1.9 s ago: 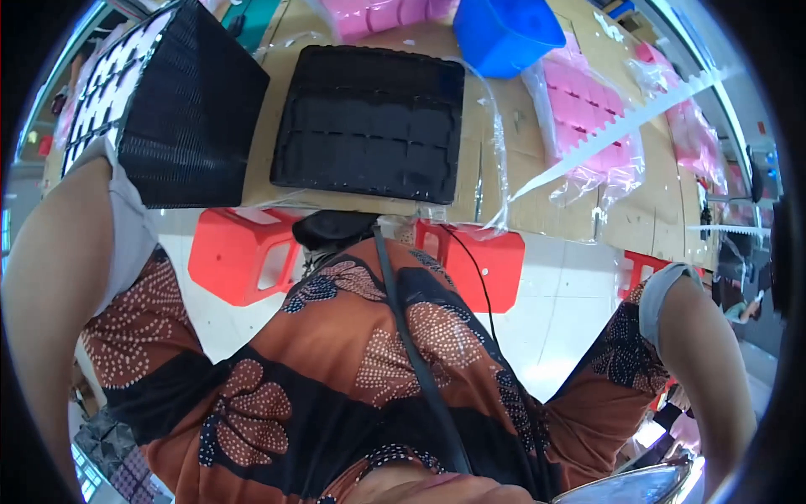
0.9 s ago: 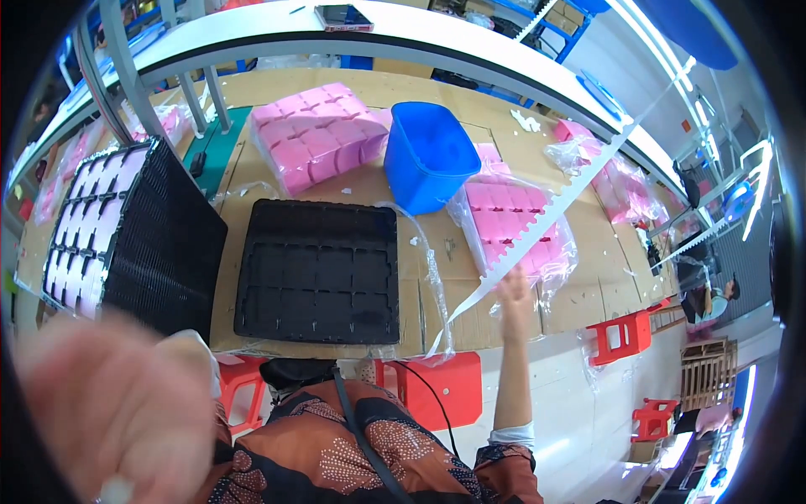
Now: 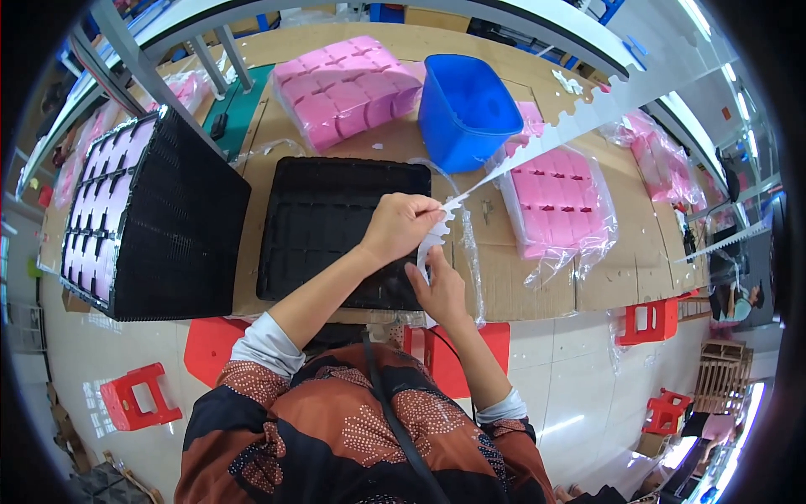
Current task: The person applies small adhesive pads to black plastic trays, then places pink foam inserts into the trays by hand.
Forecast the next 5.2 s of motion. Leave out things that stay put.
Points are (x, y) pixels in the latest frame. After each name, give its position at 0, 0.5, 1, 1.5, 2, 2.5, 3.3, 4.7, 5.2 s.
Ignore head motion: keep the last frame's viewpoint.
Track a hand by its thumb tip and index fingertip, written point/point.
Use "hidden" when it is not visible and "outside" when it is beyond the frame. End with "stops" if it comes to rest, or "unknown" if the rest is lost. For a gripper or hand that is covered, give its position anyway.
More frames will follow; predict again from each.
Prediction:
long white adhesive pad backing strip: (554, 136) (545, 164) (544, 171) (537, 164) (502, 135) (511, 151) (530, 157) (560, 249) (526, 172)
small white adhesive pad: hidden hidden hidden hidden (442, 259) (410, 272) hidden hidden (406, 275)
left hand: (440, 215)/(438, 211) (422, 253)/(424, 255) (425, 241)/(423, 237) (424, 235)/(424, 237) (399, 217)/(399, 221) (397, 228)/(396, 227) (408, 232)/(406, 229) (419, 271)/(423, 262) (413, 226)/(416, 222)
right hand: (415, 269)/(430, 248) (434, 247)/(451, 224) (422, 252)/(437, 230) (423, 258)/(430, 248) (441, 263)/(443, 259) (411, 275)/(412, 272) (420, 268)/(426, 253) (415, 189)/(417, 187) (437, 249)/(444, 235)

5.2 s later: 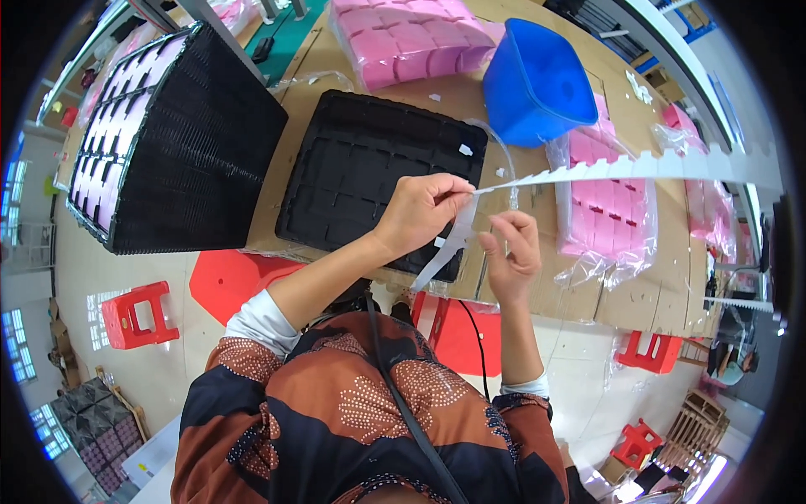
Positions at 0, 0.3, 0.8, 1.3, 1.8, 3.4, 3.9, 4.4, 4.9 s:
long white adhesive pad backing strip: (592, 171) (630, 241) (582, 242) (366, 203) (329, 152) (160, 195) (131, 361) stops
small white adhesive pad: hidden hidden hidden (374, 133) (336, 118) stops
small white adhesive pad: hidden hidden hidden hidden hidden (408, 241) (312, 212) stops
left hand: (466, 199)/(470, 194) (474, 209)/(475, 208) (463, 205)/(466, 201) (445, 245)/(447, 238) (399, 245)/(401, 237) (433, 197)/(436, 194) (290, 217)/(290, 211) (292, 217)/(292, 212) (297, 215)/(298, 211)
right hand: (485, 229)/(497, 217) (467, 245)/(478, 238) (459, 248)/(468, 246) (383, 132)/(388, 131) (341, 117)/(346, 117) (422, 246)/(425, 241) (325, 211)/(329, 208) (318, 208)/(320, 206) (323, 204)/(327, 199)

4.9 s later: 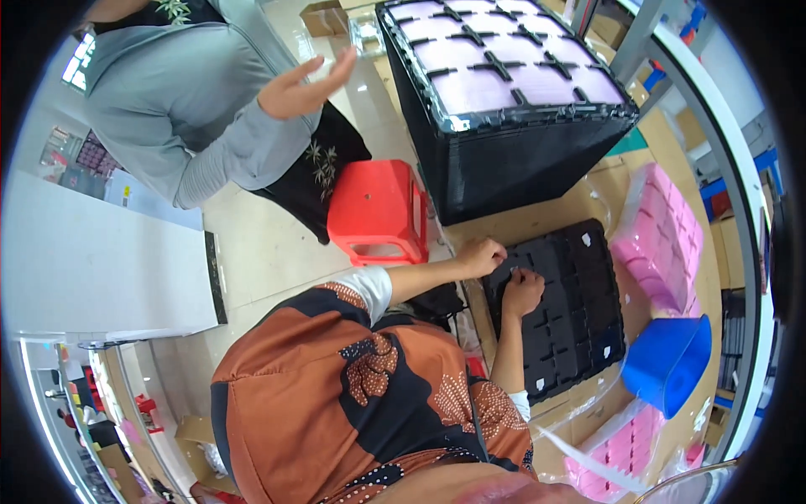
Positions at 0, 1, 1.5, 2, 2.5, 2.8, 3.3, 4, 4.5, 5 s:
left hand: (502, 260)/(504, 257) (496, 261)/(498, 257) (495, 259)/(497, 255) (483, 259)/(485, 256) (478, 261)/(480, 257) (475, 261)/(478, 258) unknown
right hand: (516, 272)/(522, 273) (523, 270)/(540, 267) stops

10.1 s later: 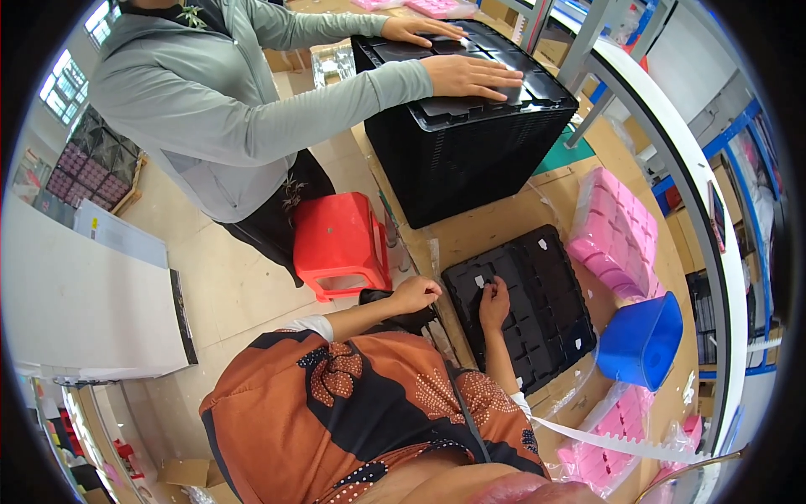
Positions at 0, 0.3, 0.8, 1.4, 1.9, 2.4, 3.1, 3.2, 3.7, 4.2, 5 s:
right hand: (488, 285)/(496, 278) (490, 289)/(496, 281) (494, 342)/(499, 337) (534, 390)/(537, 387) (522, 390)/(527, 387) stops

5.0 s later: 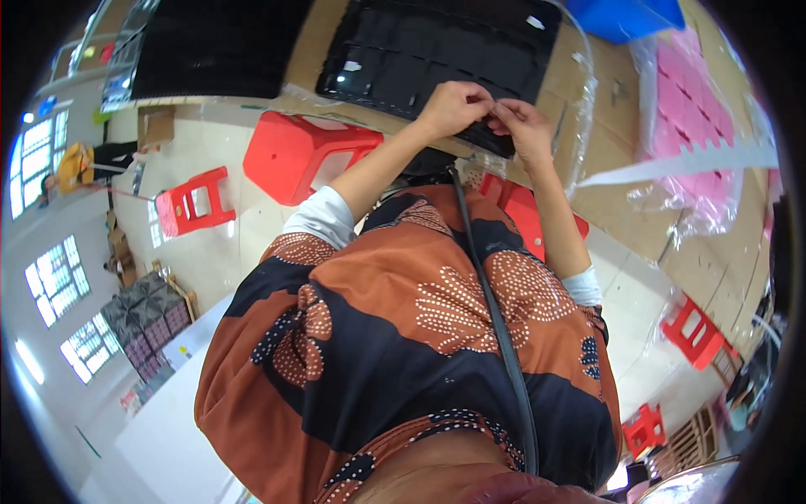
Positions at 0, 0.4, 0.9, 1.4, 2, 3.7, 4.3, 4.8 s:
small white adhesive pad: (492, 105) (507, 102) (508, 102) (509, 103) (510, 103) (462, 56) (449, 35) (489, 66)
small white adhesive pad: (353, 66) hidden hidden hidden (356, 66) outside (450, 25) (491, 56)
left hand: (489, 105)/(488, 103) (364, 64)/(358, 60) (362, 68)/(357, 67) (360, 69)/(359, 72) (359, 68)/(355, 71) outside outside outside
right hand: (498, 105)/(494, 103) (513, 101)/(509, 101) (515, 102)/(512, 102) unknown

